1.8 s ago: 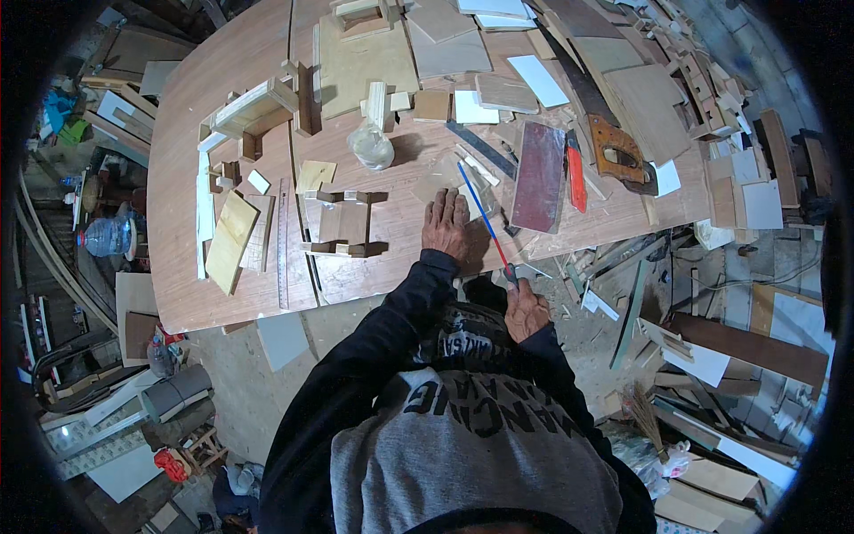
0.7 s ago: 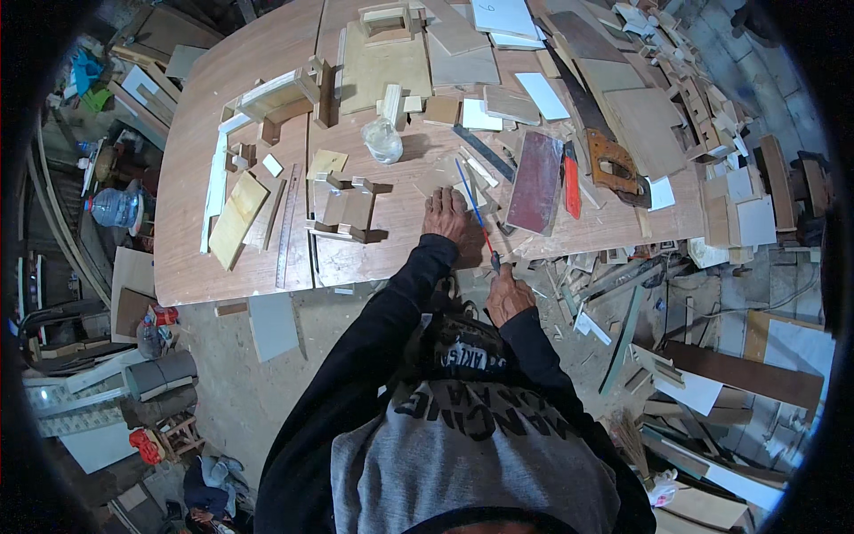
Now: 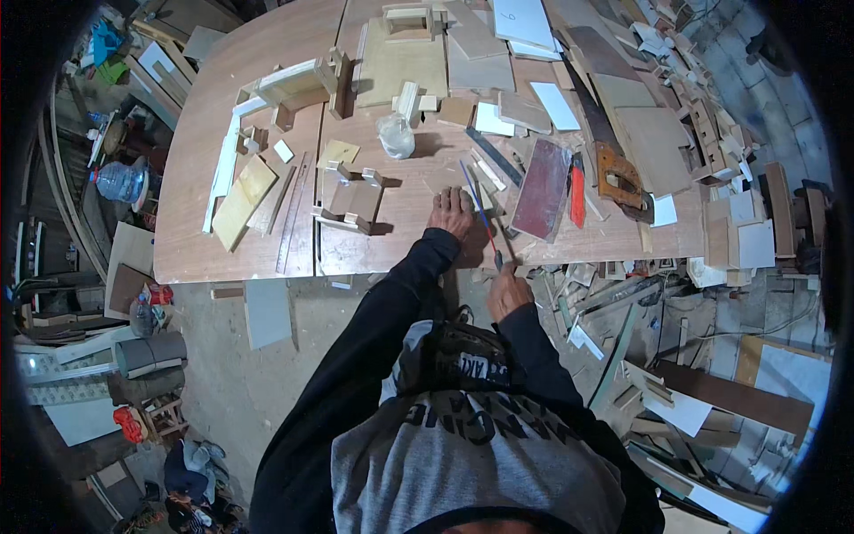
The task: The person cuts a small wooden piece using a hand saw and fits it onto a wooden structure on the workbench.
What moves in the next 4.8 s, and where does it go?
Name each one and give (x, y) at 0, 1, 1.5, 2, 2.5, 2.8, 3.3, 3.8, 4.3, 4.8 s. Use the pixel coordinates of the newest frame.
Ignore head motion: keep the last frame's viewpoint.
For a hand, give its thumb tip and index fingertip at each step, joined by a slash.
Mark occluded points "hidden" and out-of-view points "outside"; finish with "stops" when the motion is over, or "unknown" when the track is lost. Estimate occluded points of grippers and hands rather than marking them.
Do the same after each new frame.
small hand saw with blue and red blade: (486, 224) (478, 208) (483, 219) (483, 217) (478, 207) (521, 217) (518, 172) (502, 135) (479, 194) (476, 199)
small pale notched plywood piece: (475, 200) (475, 198) (476, 198) (477, 196) (476, 197) (476, 198) (471, 193) (471, 179) (463, 173) (461, 170)
left hand: (463, 212)/(459, 195) (463, 207)/(459, 192) (463, 208)/(458, 192) (466, 207)/(459, 190) (465, 210)/(460, 191) (463, 214)/(461, 192) (465, 216)/(455, 180) (462, 171)/(449, 168) (451, 159)/(446, 159) (449, 158)/(444, 156)
right hand: (488, 272)/(501, 261) (486, 266)/(495, 254) (487, 266)/(498, 250) (489, 263)/(497, 251) (487, 268)/(495, 250) (511, 279)/(518, 272) (477, 213)/(499, 207) (489, 190)/(503, 186) (480, 258)/(484, 250) (481, 257)/(489, 242)

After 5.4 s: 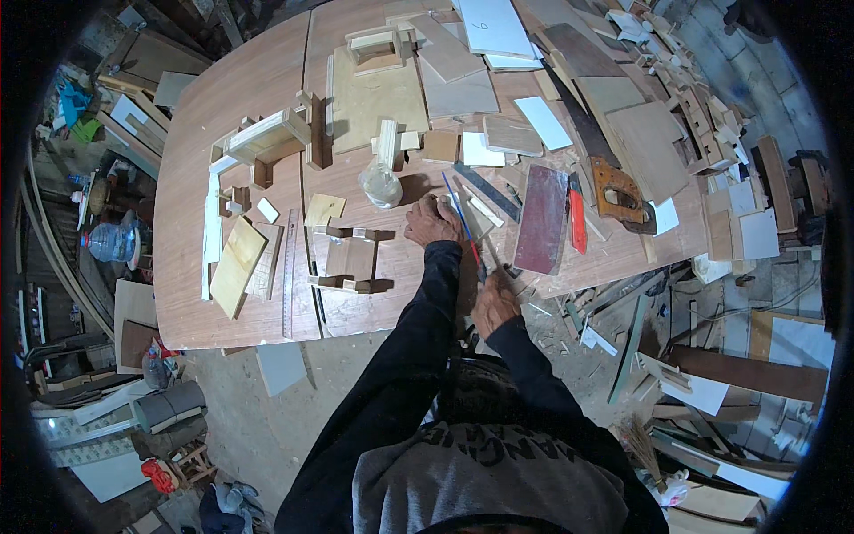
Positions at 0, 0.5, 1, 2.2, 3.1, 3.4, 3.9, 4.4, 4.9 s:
small hand saw with blue and red blade: (467, 231) (469, 236) (458, 208) (463, 204) (465, 210) (472, 228) (466, 220) (472, 227) (474, 231)
right hand: (479, 298)/(484, 285) (477, 289)/(480, 276) (473, 282)/(481, 264) (481, 264)/(489, 244) (485, 274)/(490, 244) (489, 295)/(497, 272) (481, 286)/(487, 270) (492, 290)/(499, 268) (493, 296)/(500, 277)

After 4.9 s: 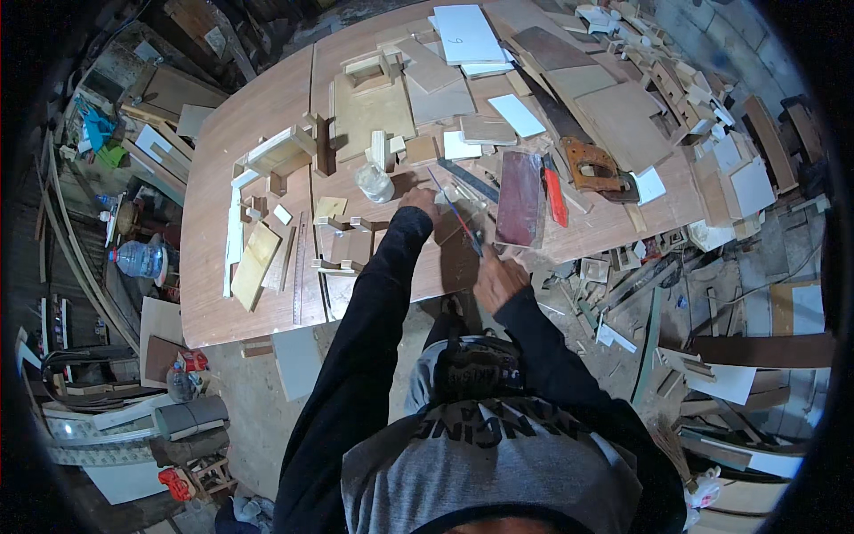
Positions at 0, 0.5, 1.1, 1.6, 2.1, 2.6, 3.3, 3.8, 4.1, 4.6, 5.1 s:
small hand saw with blue and red blade: (458, 215) (462, 221) (497, 166) (490, 137) (477, 163) (452, 163) stops
red utility knife: (554, 192) (554, 192) (554, 192) (554, 192) (554, 192) (554, 192) (551, 180) (559, 184) (479, 193) (465, 195) (477, 187)
left hand: (434, 202)/(434, 194) (436, 203)/(437, 198) (439, 209)/(441, 191) (435, 206)/(438, 184) (426, 194)/(420, 178) (445, 201)/(445, 186) (453, 204)/(455, 193) (444, 187)/(447, 180) (439, 187)/(437, 181) (436, 195)/(437, 183) (428, 185)/(426, 178)
right hand: (479, 271)/(484, 253) (481, 269)/(485, 253) (487, 217)/(487, 220) (463, 206)/(467, 202) (474, 209)/(486, 201) (467, 183)/(469, 178) (533, 192)/(542, 179) (549, 198)/(554, 188) (489, 214)/(488, 192) (478, 220)/(470, 187) (482, 189)/(475, 194)

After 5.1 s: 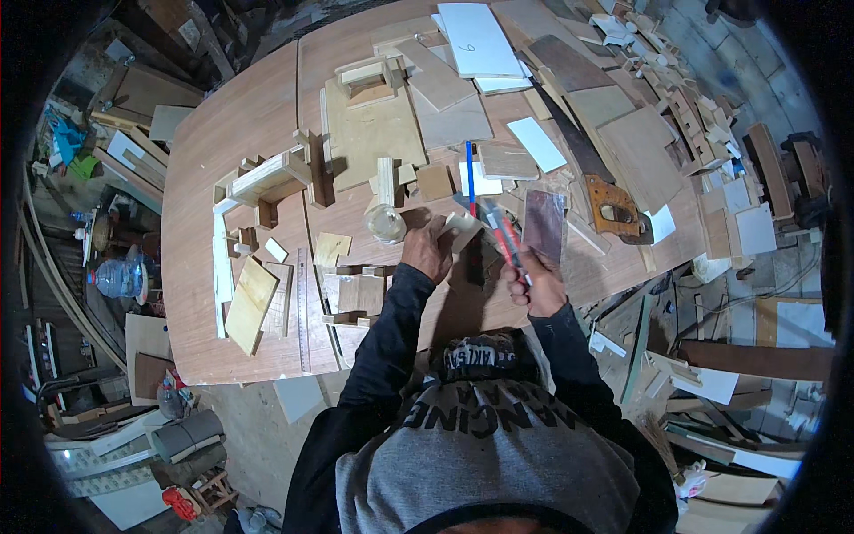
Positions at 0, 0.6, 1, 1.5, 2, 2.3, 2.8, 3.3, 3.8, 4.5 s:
small pale notched plywood piece: (460, 232) (479, 250) (467, 228) (467, 225) (466, 221) (464, 221) (463, 218) (462, 221) (470, 219) (473, 211)
red utility knife: (508, 244) (504, 205) (508, 232) (493, 245) (505, 242) (498, 245) (498, 239) (501, 247) (519, 237) (513, 232)
left hand: (450, 235)/(448, 226) (470, 252)/(469, 240) (453, 241)/(457, 227) (457, 238)/(457, 231) (455, 230)/(460, 220) (456, 231)/(461, 220) (454, 229)/(460, 217) (450, 231)/(460, 216) (459, 223)/(464, 211) (476, 222)/(463, 195)
right hand: (516, 250)/(507, 253) (492, 229)/(500, 205) (522, 243)/(524, 252) (502, 262)/(513, 264) (528, 243)/(508, 272) (526, 249)/(504, 273) (520, 245)/(509, 266) (524, 245)/(504, 275) (529, 240)/(521, 257) (495, 242)/(498, 248)

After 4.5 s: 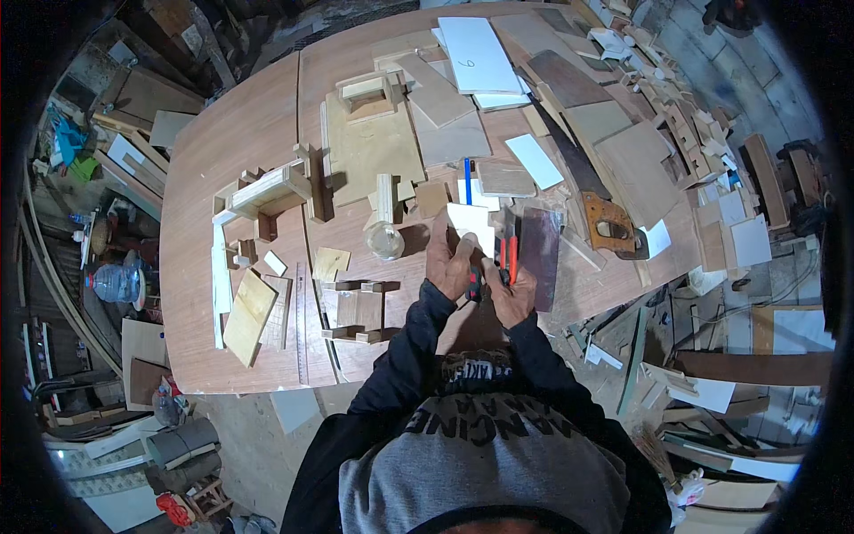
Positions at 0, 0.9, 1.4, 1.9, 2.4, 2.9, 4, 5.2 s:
small pale notched plywood piece: (471, 230) (467, 262) (464, 276) (458, 271) (437, 269) (366, 259) (367, 274) (367, 273)
red utility knife: (510, 251) (517, 260) (523, 260) (529, 276) stops
left hand: (473, 241)/(461, 213) (465, 264)/(476, 261) (465, 278)/(469, 275) (458, 283)/(458, 267) (449, 303)/(427, 265) (345, 263)/(345, 252) (345, 266)/(353, 273) (336, 270)/(343, 262)
right hand: (493, 260)/(495, 266) (529, 267)/(516, 269) (538, 264)/(538, 256) (474, 272)/(478, 258) (432, 281)/(435, 258) (387, 263)/(387, 252) (388, 280)/(385, 268) (394, 276)/(390, 266)

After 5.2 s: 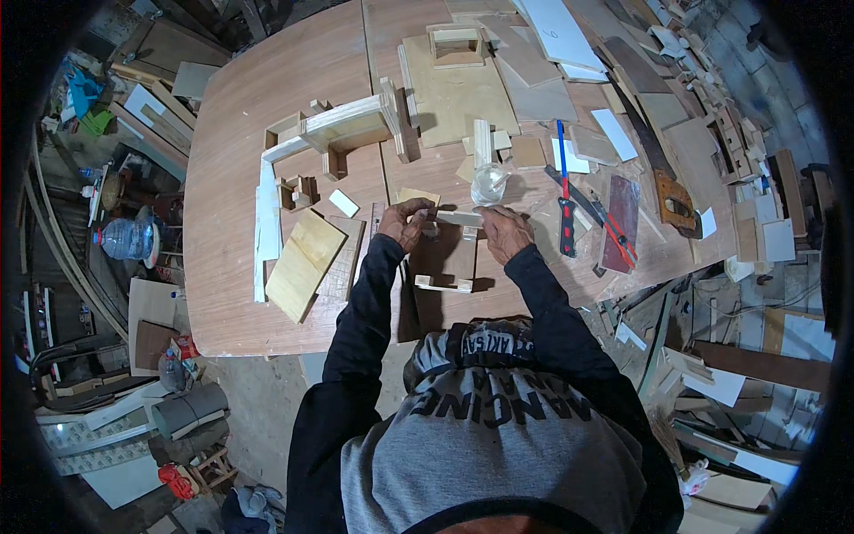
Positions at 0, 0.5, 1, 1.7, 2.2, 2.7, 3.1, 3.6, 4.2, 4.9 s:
small pale notched plywood piece: (458, 219) (463, 207) (460, 219) (479, 202) (466, 216) (466, 217) (464, 218) (451, 224) stops
left hand: (423, 213)/(429, 206) (434, 193)/(433, 189) (446, 207)/(455, 194) (448, 201)/(458, 192) (443, 217)/(450, 210) (441, 224)/(450, 218) (442, 225)/(448, 220) (428, 206)/(427, 206) (417, 220)/(418, 221) (418, 220)/(421, 222)
right hand: (488, 224)/(483, 214) (500, 224)/(489, 208) (495, 222)/(499, 201) (499, 217)/(504, 202) (490, 226)/(490, 218) (489, 237)/(487, 230) (483, 236)/(480, 225) stops

